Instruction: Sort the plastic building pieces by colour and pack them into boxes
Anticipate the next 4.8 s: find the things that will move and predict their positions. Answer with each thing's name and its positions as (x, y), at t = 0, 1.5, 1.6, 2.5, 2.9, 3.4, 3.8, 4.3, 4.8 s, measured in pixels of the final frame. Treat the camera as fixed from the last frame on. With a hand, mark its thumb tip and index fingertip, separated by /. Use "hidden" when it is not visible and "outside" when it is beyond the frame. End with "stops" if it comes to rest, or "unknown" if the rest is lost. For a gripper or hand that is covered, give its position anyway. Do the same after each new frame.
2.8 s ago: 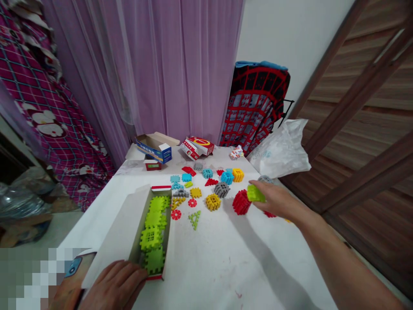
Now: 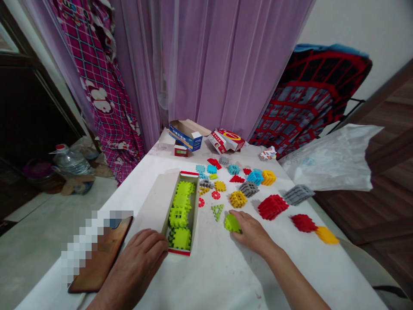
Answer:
green square building piece: (232, 223) (177, 235) stops
green triangular building piece: (217, 212) (217, 212) (215, 210) (188, 187) (184, 188) hidden hidden hidden hidden
small green building piece: (213, 177) (213, 177) (213, 177) (213, 177) (213, 177) (213, 177) (212, 177) (202, 183) (187, 192)
left hand: (166, 251)/(169, 252) (166, 251)/(168, 254) (164, 251)/(167, 254) (152, 248)/(162, 251) (152, 248)/(162, 250) (147, 246)/(163, 246) unknown
right hand: (237, 232)/(228, 213) (226, 211)/(217, 204) unknown

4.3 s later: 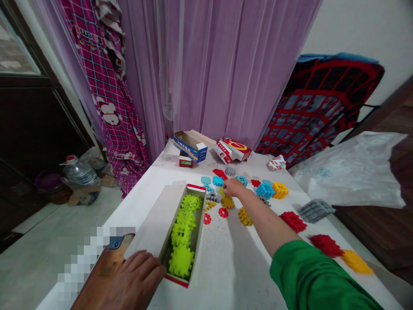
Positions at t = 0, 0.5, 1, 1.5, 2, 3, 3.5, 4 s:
small green building piece: (208, 197) (192, 209) (179, 228) (179, 228) hidden hidden hidden hidden
right hand: (226, 191)/(223, 191) (199, 208)/(197, 203) (206, 204)/(204, 207) (208, 186)/(202, 184) (208, 192)/(203, 190) (222, 233)/(220, 220) (217, 234)/(215, 235) (227, 206)/(222, 205)

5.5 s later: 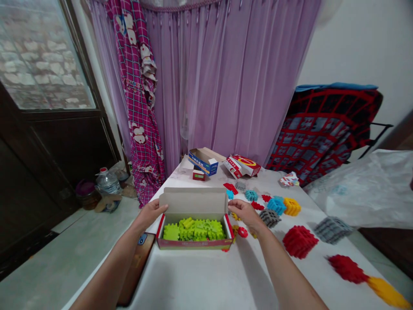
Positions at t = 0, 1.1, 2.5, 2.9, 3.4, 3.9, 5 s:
left hand: (169, 205)/(171, 203) (164, 215)/(163, 214) (161, 228)/(163, 227) (161, 242)/(163, 224) (166, 240)/(167, 224) (165, 244)/(166, 222) (167, 232)/(166, 221)
right hand: (227, 207)/(226, 205) (229, 216)/(226, 218) (231, 224)/(225, 223) (228, 237)/(223, 221) (227, 242)/(223, 227) (225, 245)/(224, 223) (224, 232)/(226, 224)

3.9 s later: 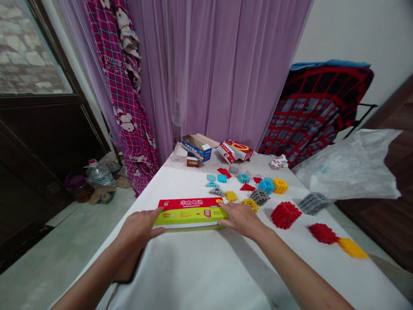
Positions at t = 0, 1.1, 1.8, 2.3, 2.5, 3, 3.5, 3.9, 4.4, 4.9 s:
red and green cardboard box: (190, 214) (191, 213) (192, 214) (190, 212) (187, 199) (171, 176) stops
left hand: (161, 227)/(161, 208) (162, 216)/(161, 207) (166, 229)/(170, 202) (168, 225)/(173, 199) (166, 211)/(167, 191) (167, 185)/(154, 178) (192, 194)/(193, 184) (191, 198)/(192, 192) (187, 197)/(189, 192) (186, 198)/(189, 192)
right hand: (219, 224)/(217, 204) (217, 213)/(219, 205) (216, 226)/(211, 196) (217, 222)/(206, 196) (213, 206)/(205, 183) (231, 203)/(223, 189) (251, 196)/(243, 187) (239, 181)/(235, 182) (211, 151)/(208, 149) (206, 153)/(206, 156)

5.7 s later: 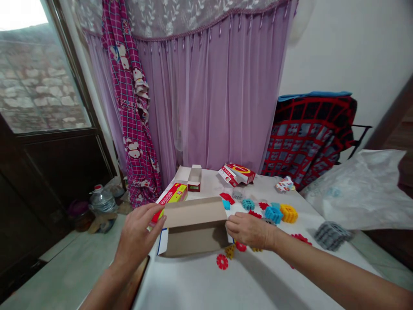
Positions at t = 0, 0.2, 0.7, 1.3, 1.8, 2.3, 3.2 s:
blue cardboard box: (195, 234) (198, 239) (186, 232) (187, 238) (187, 250) (190, 253) (189, 245)
left hand: (164, 217)/(163, 209) (168, 244)/(162, 234) (162, 276)/(161, 261) (170, 268)/(179, 274) (179, 301)/outside outside/(200, 282) (181, 301)/(193, 287)
right hand: (230, 231)/(233, 235) (231, 242)/(233, 244) (216, 211)/(206, 207) (236, 262)/(227, 258) (255, 277)/(244, 271) (254, 282)/(244, 276) (253, 283)/(244, 278)

